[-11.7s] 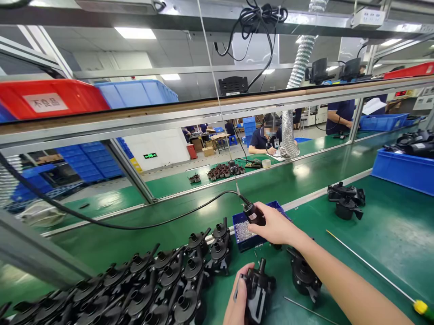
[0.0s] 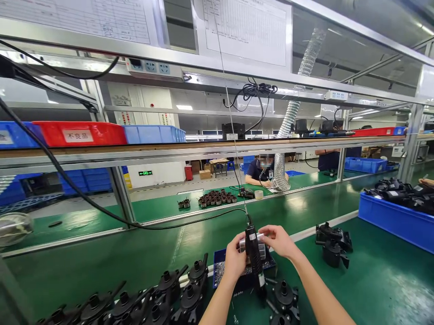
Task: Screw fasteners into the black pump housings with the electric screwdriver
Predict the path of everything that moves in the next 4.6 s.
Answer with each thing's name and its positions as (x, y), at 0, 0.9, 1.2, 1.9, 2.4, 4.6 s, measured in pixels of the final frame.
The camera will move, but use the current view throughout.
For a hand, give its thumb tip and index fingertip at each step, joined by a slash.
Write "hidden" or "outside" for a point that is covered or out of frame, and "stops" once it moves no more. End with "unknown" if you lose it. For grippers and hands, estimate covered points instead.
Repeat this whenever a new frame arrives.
black electric screwdriver: (254, 256) (242, 261) (244, 261) stops
roll of silver labels: (252, 244) (256, 256) (258, 256) (258, 254) (259, 255) (242, 258)
left hand: (257, 246)/(254, 236) (254, 247)/(251, 247) (253, 246)/(251, 244) (250, 243)/(248, 244) (252, 245)/(247, 255) outside
right hand: (258, 236)/(258, 233) (255, 243)/(259, 247) (255, 241)/(260, 245) (259, 240)/(258, 222) (260, 234)/(259, 217) outside/(233, 297)

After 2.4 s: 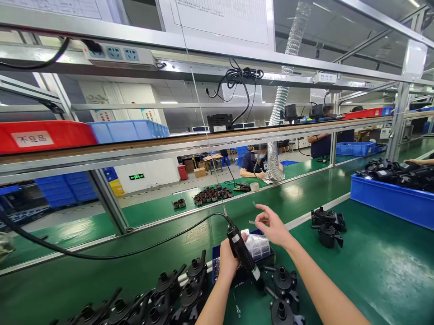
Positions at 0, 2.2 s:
roll of silver labels: (256, 246) (239, 250)
left hand: (249, 236)/(245, 246) outside
right hand: (256, 225)/(254, 208) (231, 324)/(232, 289)

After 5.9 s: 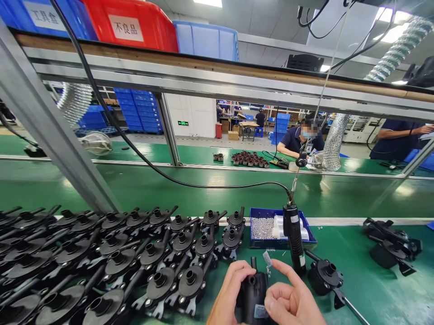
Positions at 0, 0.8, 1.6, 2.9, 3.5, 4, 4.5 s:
black pump housing: (325, 276) (325, 276) (325, 276) hidden (258, 296) (254, 292) (255, 291)
small silver label: (267, 258) (268, 257) (269, 256) hidden (273, 271) (258, 303) (256, 302)
left hand: (261, 318)/(256, 276) (251, 318)/(258, 278) (255, 312)/(255, 280) outside/(269, 271) (263, 313)/(260, 276) (260, 303)/(253, 270) (260, 303)/(254, 270)
right hand: (267, 293)/(269, 263) (263, 290)/(272, 261) (261, 298)/(270, 252) unknown

